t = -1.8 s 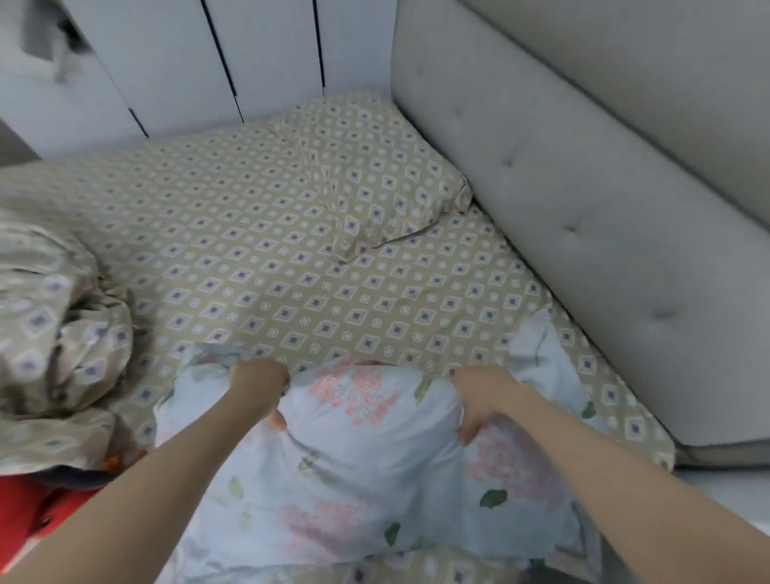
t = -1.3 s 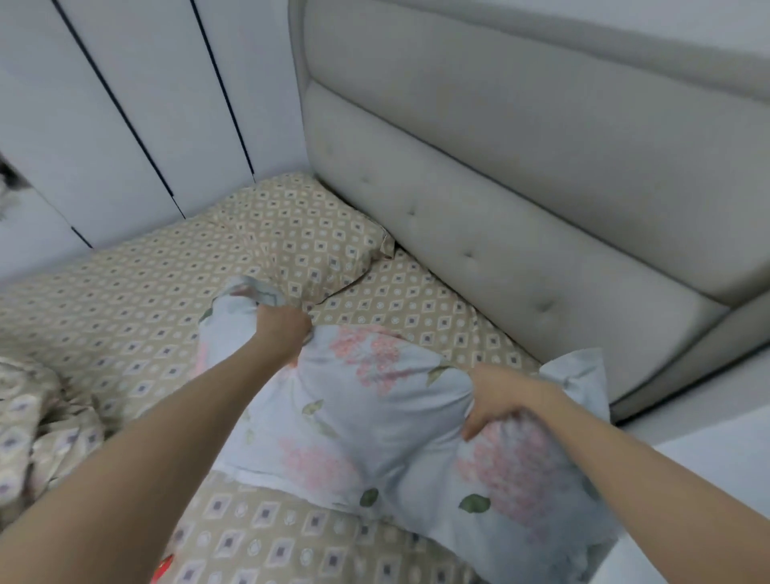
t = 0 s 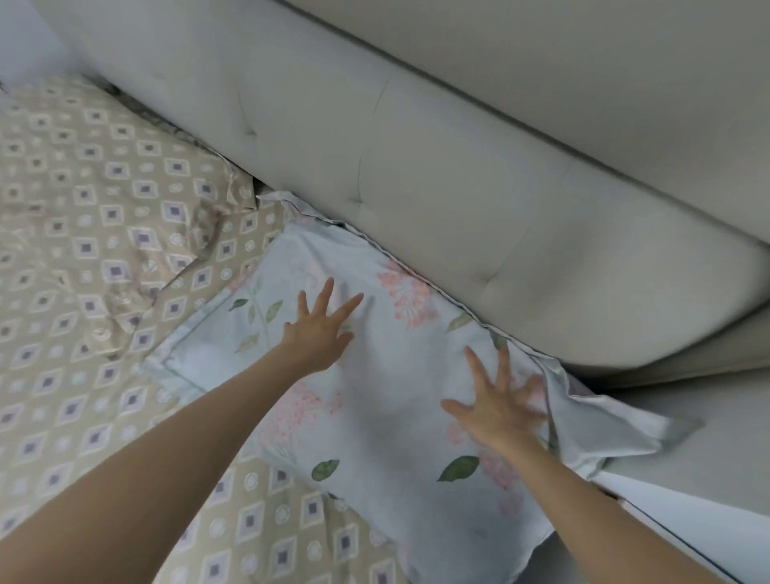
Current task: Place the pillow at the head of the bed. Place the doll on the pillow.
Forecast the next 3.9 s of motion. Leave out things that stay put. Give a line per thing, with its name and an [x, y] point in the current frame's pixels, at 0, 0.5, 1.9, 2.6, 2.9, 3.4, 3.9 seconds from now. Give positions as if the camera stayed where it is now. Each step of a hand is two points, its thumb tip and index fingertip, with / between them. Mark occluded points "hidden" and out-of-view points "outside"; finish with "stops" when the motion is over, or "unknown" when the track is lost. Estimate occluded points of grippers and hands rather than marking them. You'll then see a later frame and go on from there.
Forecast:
light blue floral pillow: [385, 403] [383, 398] [352, 330] stops
left hand: [351, 329]/[358, 291] [384, 300]/[387, 273] [269, 349]/[280, 323] unknown
right hand: [442, 396]/[470, 345] [532, 379]/[567, 384] [440, 344]/[433, 332] outside unknown

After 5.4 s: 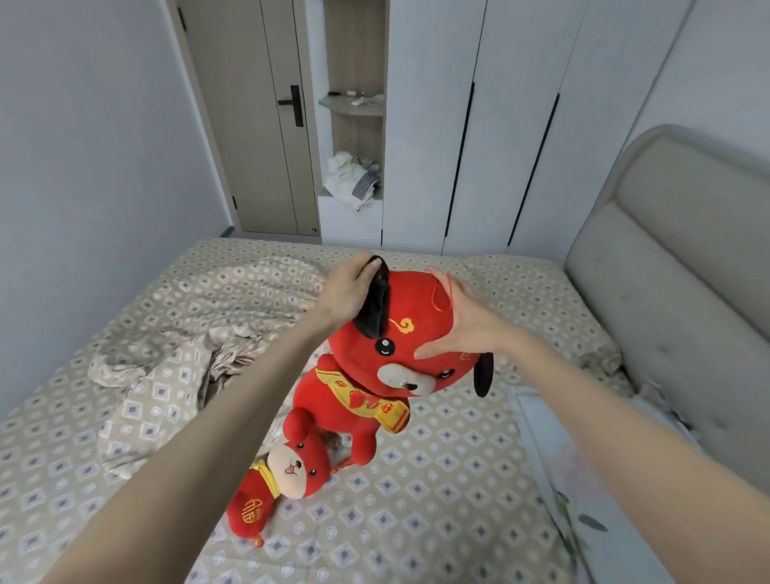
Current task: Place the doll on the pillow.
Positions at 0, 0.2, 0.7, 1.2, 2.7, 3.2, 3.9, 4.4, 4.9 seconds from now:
large red plush dog with black ears: [383, 355] [431, 363] [523, 377] [569, 403] [638, 370] [619, 371] stops
left hand: [376, 261]/[376, 278] [447, 268]/[447, 285] [526, 280]/[522, 285] [532, 320]/[532, 301] [606, 305]/[606, 301] [606, 307]/[604, 303] [600, 313]/[598, 310] [594, 312]/[593, 310] [588, 309]/[586, 307]
right hand: [409, 355]/[428, 262] [476, 365]/[486, 296] [557, 341]/[585, 300] [597, 344]/[633, 322] [671, 307]/[699, 307] [658, 312]/[678, 309] [651, 305]/[662, 304] [655, 310]/[667, 305] [651, 305]/[666, 294]

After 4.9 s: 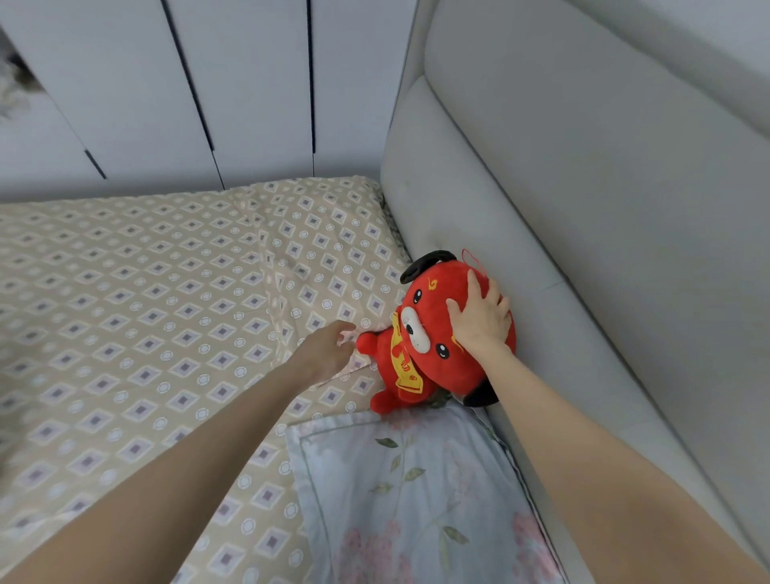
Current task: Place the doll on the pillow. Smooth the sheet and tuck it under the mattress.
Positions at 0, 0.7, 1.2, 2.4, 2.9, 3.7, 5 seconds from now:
small red plush dog with yellow collar: outside outside outside outside [73, 546] [366, 379] [379, 334]
left hand: [350, 339]/[354, 323] [12, 484]/[45, 453] outside outside outside [276, 396]/[282, 380] outside
right hand: [452, 298]/[475, 270] [224, 401]/[219, 388] outside outside outside/[77, 523] [349, 372]/[386, 341] outside/[83, 556]

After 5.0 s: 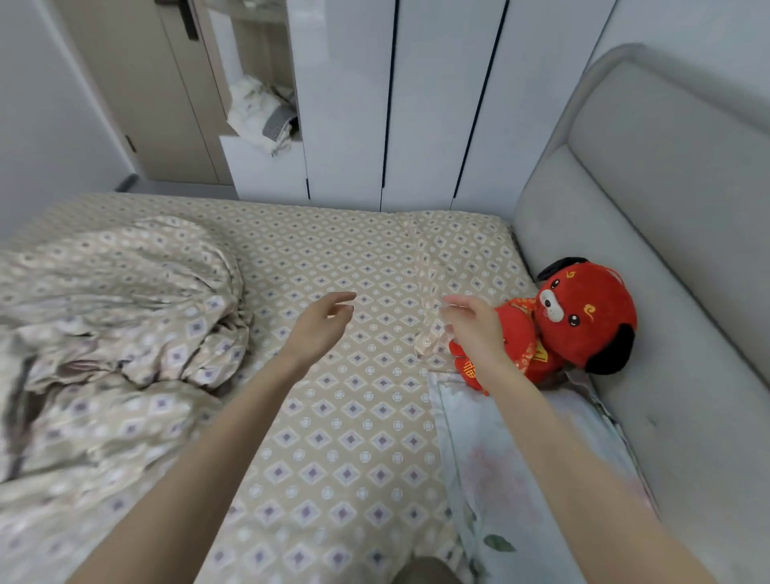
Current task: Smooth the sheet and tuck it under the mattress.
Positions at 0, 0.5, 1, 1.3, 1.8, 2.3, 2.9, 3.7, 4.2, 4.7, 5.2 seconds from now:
beige diamond-patterned loose sheet: [108, 343] [108, 343] [108, 343] [108, 343] [108, 343] [108, 343] [108, 343] [28, 368] outside outside outside
left hand: [347, 306]/[358, 293] [93, 435]/[123, 401] outside outside unknown
right hand: [446, 307]/[442, 297] [246, 401]/[243, 386] [131, 546]/[127, 518] outside outside outside outside [64, 491]/[84, 482] outside outside outside

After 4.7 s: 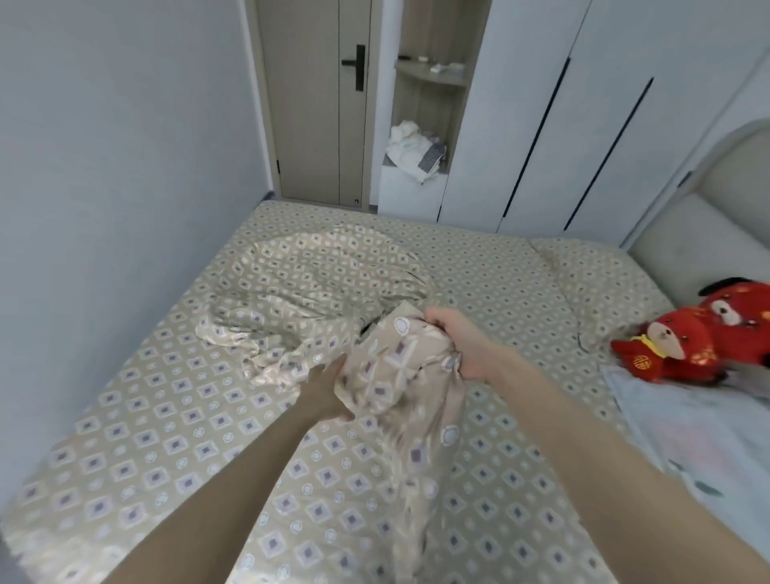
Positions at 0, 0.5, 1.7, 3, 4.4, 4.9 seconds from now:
beige diamond-patterned loose sheet: [355, 331] [387, 393] [513, 487] [435, 384] [459, 350] [457, 355]
left hand: [351, 419]/[341, 356] [317, 383]/[319, 378] [521, 539]/[514, 529] [435, 356]/[444, 341] [379, 302]/[377, 309] [496, 237]/[489, 258]
right hand: [419, 330]/[434, 334] [491, 508]/[487, 440] outside [568, 357]/[575, 345] [614, 270]/[611, 257] [499, 313]/[503, 307]

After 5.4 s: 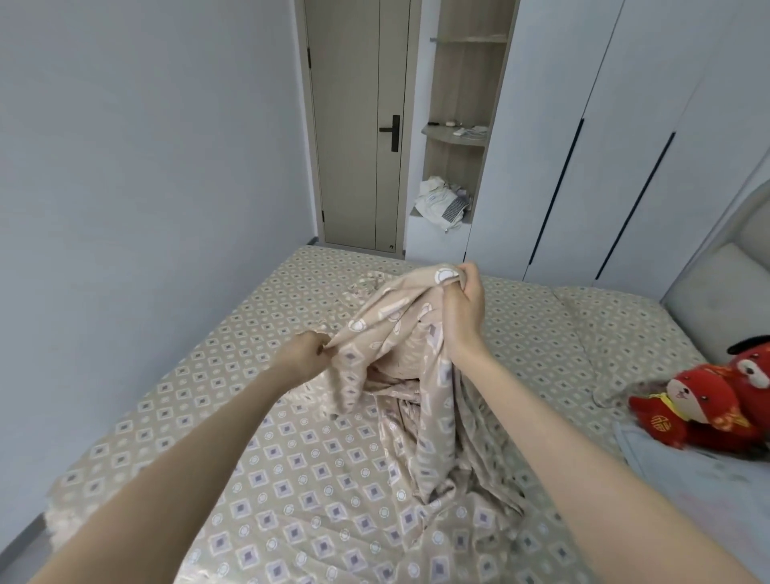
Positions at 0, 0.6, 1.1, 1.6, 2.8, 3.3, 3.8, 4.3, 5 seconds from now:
beige diamond-patterned loose sheet: [409, 379] [376, 381] [377, 386] [371, 393] [365, 396] [310, 387] [182, 382] [154, 330] outside
left hand: [330, 346]/[326, 358] [363, 265]/[373, 273] [297, 341]/[302, 344] [293, 355]/[290, 319] [222, 352]/[214, 360] [85, 370]/[108, 351] outside outside outside
right hand: [446, 280]/[446, 280] [387, 332]/[390, 315] [417, 297]/[411, 287] [418, 357]/[420, 337] [368, 317]/[366, 332] [275, 396]/[278, 406] [143, 375]/[148, 370] [101, 343]/[116, 341] outside/[14, 349]

